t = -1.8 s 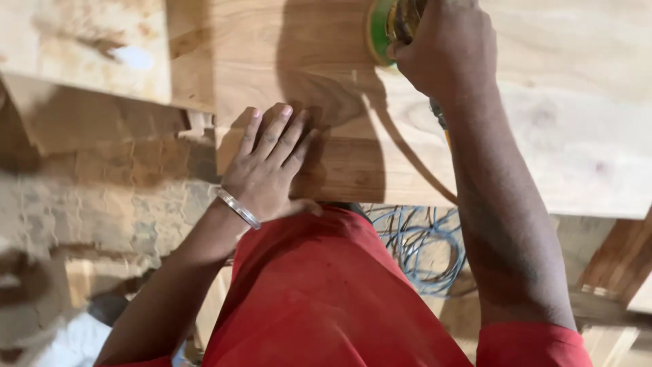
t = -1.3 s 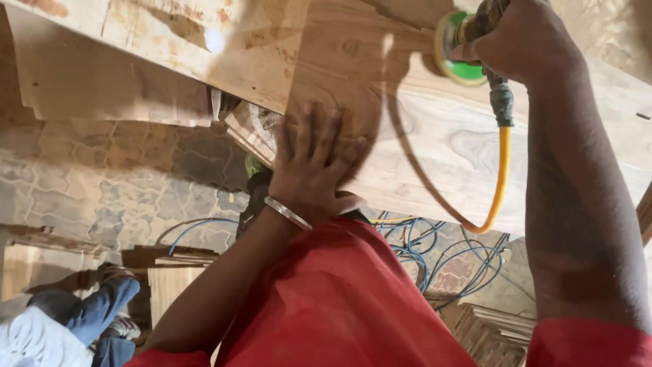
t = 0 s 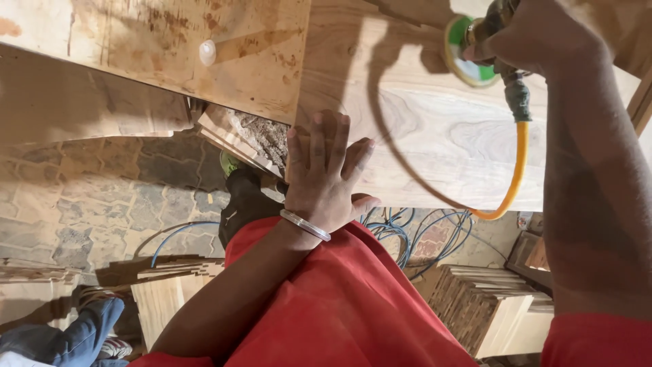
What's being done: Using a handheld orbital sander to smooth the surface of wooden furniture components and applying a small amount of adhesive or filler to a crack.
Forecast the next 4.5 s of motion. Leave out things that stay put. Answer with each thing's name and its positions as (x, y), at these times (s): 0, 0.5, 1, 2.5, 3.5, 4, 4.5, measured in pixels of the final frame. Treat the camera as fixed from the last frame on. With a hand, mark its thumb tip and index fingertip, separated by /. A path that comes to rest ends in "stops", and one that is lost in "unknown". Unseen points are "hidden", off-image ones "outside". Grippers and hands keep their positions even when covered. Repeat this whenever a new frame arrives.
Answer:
green orbital sander with yellow air hose: (483, 43) (399, 28) (484, 63) (467, 150) (431, 239) (430, 221) (430, 218)
small white glue bottle: (207, 52) (207, 52) hidden (237, 72) (409, 169) (413, 156) (398, 153)
left hand: (378, 203)/(372, 138) (378, 203)/(368, 139) (367, 204)/(380, 150) (237, 78)/(229, 65) (398, 180)/(389, 167) (399, 167)/(397, 155) (386, 164)/(385, 152)
right hand: (467, 54)/(485, 43) (390, 55)/(415, 8) (467, 84)/(512, 46) (448, 169)/(485, 127) (419, 242)/(449, 240) (418, 224)/(445, 215) (416, 222)/(443, 211)

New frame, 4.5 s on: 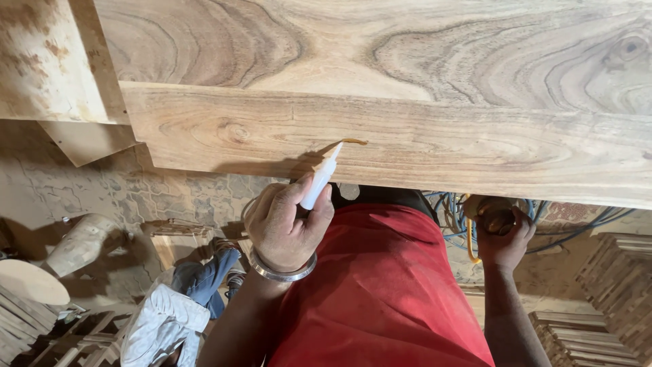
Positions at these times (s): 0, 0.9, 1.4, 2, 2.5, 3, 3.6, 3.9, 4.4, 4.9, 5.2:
green orbital sander with yellow air hose: (495, 216) (487, 214) (520, 259) (433, 191) (413, 171) (410, 167) (399, 165) (447, 177) (360, 58) (406, 92) (279, 156)
small white glue bottle: (321, 178) (335, 178) (266, 200) (191, 136) (178, 150) (187, 146) (193, 142) (190, 141) (111, 131) (95, 122) (85, 122)
left hand: (325, 186)/(309, 175) (337, 183)/(322, 175) (258, 218)/(262, 184) (200, 138)/(197, 119) (200, 146)/(191, 128) (207, 146)/(196, 128) (212, 146)/(202, 124) (212, 144)/(196, 119) (133, 146)/(138, 120) (114, 129)/(110, 106) (97, 126)/(106, 116)
right hand: (475, 220)/(515, 208) (468, 216)/(508, 205) (488, 261)/(558, 266) (413, 228)/(448, 171) (396, 203)/(430, 146) (396, 196)/(428, 143) (386, 195)/(417, 137) (421, 202)/(468, 152) (370, 97)/(392, 29) (407, 114)/(430, 67) (283, 188)/(275, 151)

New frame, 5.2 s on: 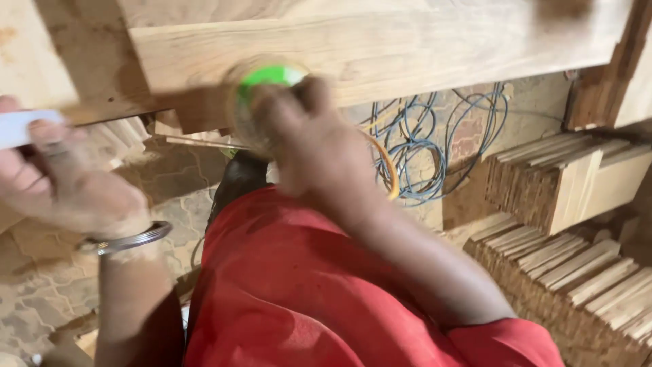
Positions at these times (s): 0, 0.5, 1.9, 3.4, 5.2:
green orbital sander with yellow air hose: (269, 102) (466, 74) (480, 60) outside (538, 157)
small white glue bottle: (25, 127) (44, 115) (56, 105) hidden hidden
left hand: (43, 130)/(45, 120) (75, 101)/(48, 101) (108, 170)/(110, 173) outside unknown
right hand: (281, 136)/(265, 96) (443, 94)/(494, 49) (452, 88)/(507, 27) outside (509, 163)/(568, 154)

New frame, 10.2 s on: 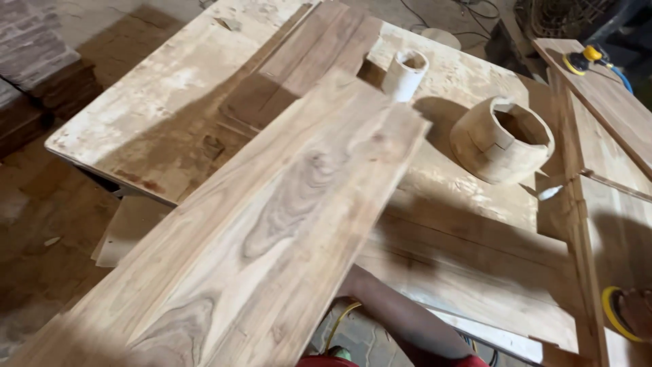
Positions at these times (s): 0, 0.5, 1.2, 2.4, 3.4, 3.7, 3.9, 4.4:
green orbital sander with yellow air hose: hidden hidden (402, 308) (378, 246) (329, 172) (339, 169) (333, 172) (328, 175)
wooden board with swirling grain: hidden hidden (323, 82) (344, 109) hidden hidden hidden hidden
right hand: (300, 295)/(288, 276) (305, 314)/(293, 287) (396, 320)/(413, 291) (371, 294)/(393, 249) (481, 286)/(502, 273) (480, 284)/(502, 272) (483, 284)/(507, 273) (487, 280)/(509, 269)

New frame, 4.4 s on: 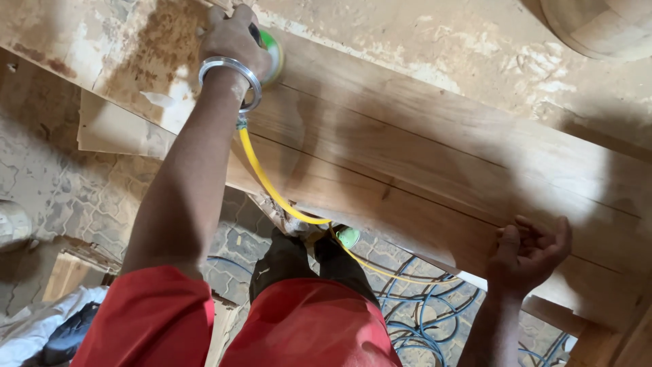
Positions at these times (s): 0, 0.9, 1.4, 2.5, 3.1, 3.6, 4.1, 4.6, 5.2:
green orbital sander with yellow air hose: (256, 51) (238, 90) (246, 85) (241, 53) (232, 83) (226, 145) (253, 179) (421, 366) outside
left hand: (261, 48)/(252, 25) (234, 95)/(230, 66) (242, 90)/(241, 65) (245, 60)/(247, 41) (232, 80)/(226, 50) (235, 168)/(230, 125) (274, 197)/(250, 154) outside outside
right hand: (513, 229)/(560, 222) (517, 227)/(555, 209) (528, 227)/(575, 208) (501, 217)/(551, 207) (495, 211)/(541, 201) (472, 214)/(498, 202) (231, 239)/(281, 174) outside outside

